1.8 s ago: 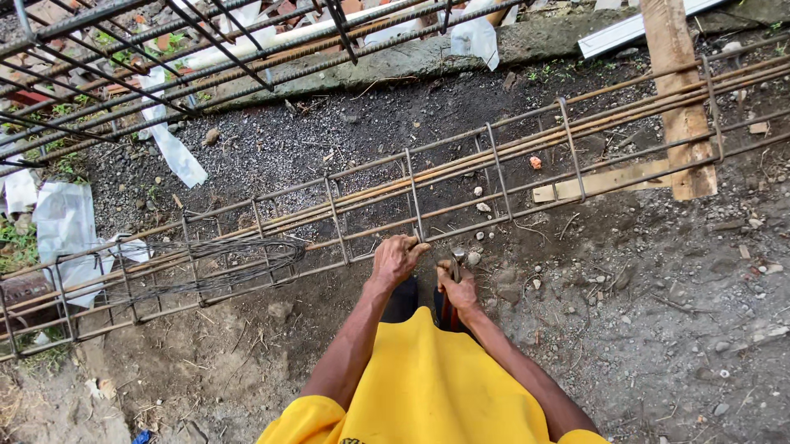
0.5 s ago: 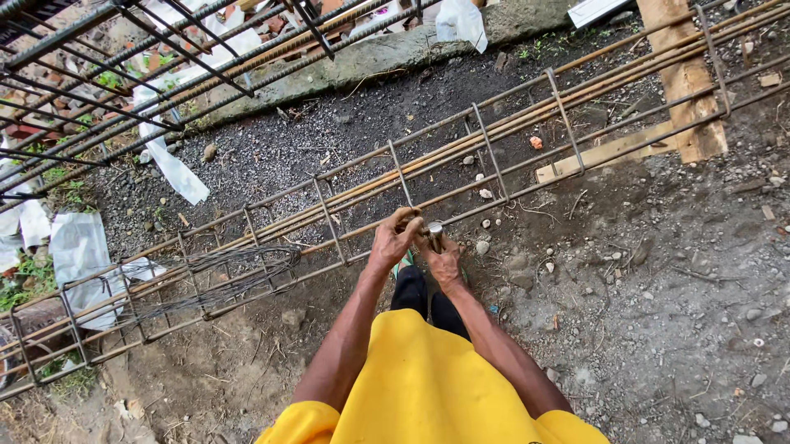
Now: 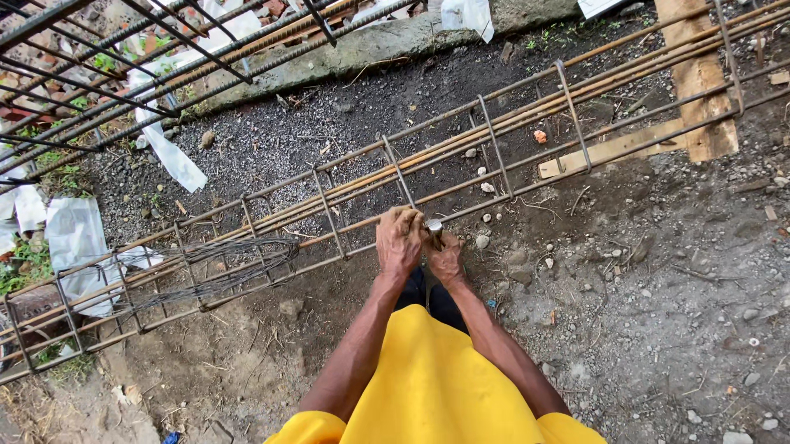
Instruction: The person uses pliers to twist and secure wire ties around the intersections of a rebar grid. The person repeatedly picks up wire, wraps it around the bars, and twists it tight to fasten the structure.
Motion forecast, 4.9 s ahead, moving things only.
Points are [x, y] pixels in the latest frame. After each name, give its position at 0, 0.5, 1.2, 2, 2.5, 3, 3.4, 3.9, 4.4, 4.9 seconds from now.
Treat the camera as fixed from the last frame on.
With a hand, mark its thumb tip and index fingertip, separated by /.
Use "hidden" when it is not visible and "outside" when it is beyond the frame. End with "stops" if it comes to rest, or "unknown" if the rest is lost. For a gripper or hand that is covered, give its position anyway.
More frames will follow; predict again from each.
left hand: [420, 214]/[420, 216] [424, 243]/[424, 237] [416, 248]/[420, 241] [423, 246]/[414, 229] [417, 237]/[412, 233] [408, 225]/[407, 219] [411, 225]/[399, 206] [407, 215]/[393, 207] [407, 220]/[396, 216] [413, 224]/[408, 224]

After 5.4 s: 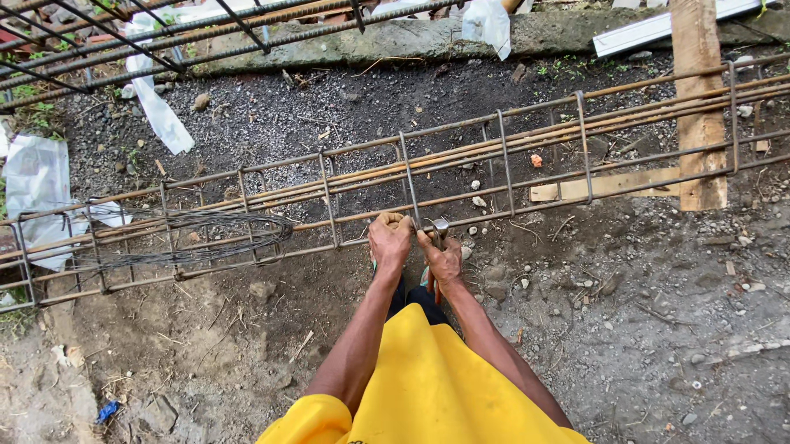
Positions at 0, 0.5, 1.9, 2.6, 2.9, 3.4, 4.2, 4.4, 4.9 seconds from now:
red-handled steel pliers: [438, 252] [438, 256] [449, 249] [437, 280] [430, 281] [437, 278] [443, 295] [448, 299] [456, 293]
thin tie wire strand: [415, 227] [419, 240] [418, 235] [420, 243] [424, 244] [418, 247] stops
left hand: [407, 221]/[405, 222] [420, 240]/[414, 236] [419, 234]/[413, 245] [419, 236]/[409, 248] [417, 235]/[407, 248] [417, 235]/[411, 248] [413, 263]/[413, 269] stops
right hand: [417, 234]/[420, 242] [424, 242]/[426, 246] [421, 248]/[424, 241] [421, 259]/[419, 253] [422, 247]/[424, 256] [424, 276]/[424, 271] [436, 299]/[416, 264] [442, 292]/[422, 267] [443, 287]/[430, 267]

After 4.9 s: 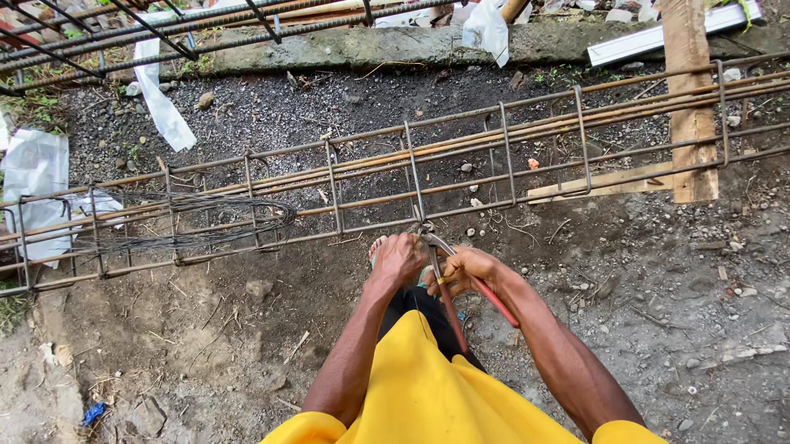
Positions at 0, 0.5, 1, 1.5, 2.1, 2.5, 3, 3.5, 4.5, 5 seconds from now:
red-handled steel pliers: [457, 282] [464, 275] [463, 278] [448, 286] [441, 284] [444, 281] [452, 278] [446, 290] [511, 273] [559, 259]
thin tie wire strand: [418, 236] [417, 236] [420, 236] [424, 237] [427, 237] [433, 251] [432, 250] [435, 257] [490, 240] [447, 229]
left hand: [420, 250]/[416, 260] [418, 252]/[416, 258] [419, 253]/[413, 257] [452, 243]/[449, 247] [449, 245]/[455, 243] [458, 237]/[458, 257] [458, 243]/[451, 255] [452, 243]/[453, 261] [495, 239]/[506, 233] [446, 221]/[459, 218]
right hand: [444, 276]/[431, 257] [450, 273]/[439, 253] [448, 274]/[437, 259] [435, 288]/[439, 270] [436, 309]/[432, 314] [431, 310]/[450, 288] [450, 310]/[455, 315] [440, 309]/[440, 316] [488, 297]/[483, 299] [533, 250]/[527, 248]

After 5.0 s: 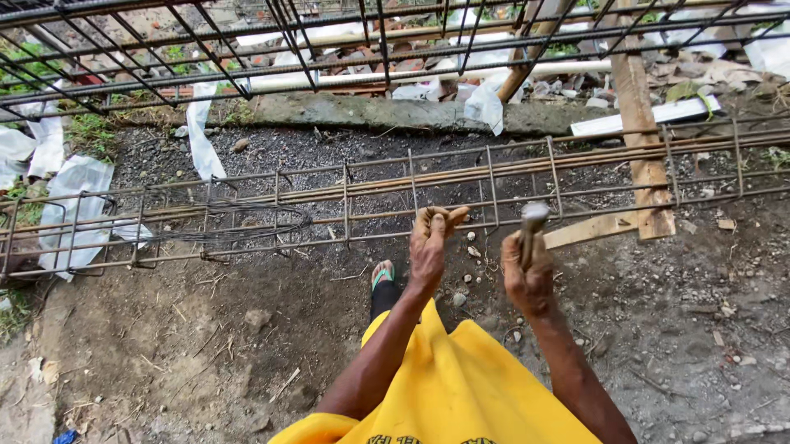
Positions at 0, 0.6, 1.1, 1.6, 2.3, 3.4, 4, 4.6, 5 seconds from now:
red-handled steel pliers: [530, 248] [469, 215] [465, 216] [450, 183] [436, 174] stops
thin tie wire strand: [438, 217] [397, 150] [412, 156] [412, 166] [415, 164] [414, 155] stops
left hand: [438, 209]/[449, 209] [400, 155]/[408, 158] [418, 157]/[407, 172] [413, 167]/[409, 176] [419, 164]/[417, 169] [416, 149]/[410, 157] [417, 148]/[413, 159] [418, 142]/[417, 154] [415, 142]/[416, 151]
right hand: [508, 239]/[505, 240] [457, 219]/[462, 228] [455, 216]/[459, 219] [446, 193]/[445, 195] [427, 179]/[427, 183] [415, 161]/[418, 171] [419, 170]/[419, 176] [419, 166]/[420, 169] [415, 157]/[419, 168]

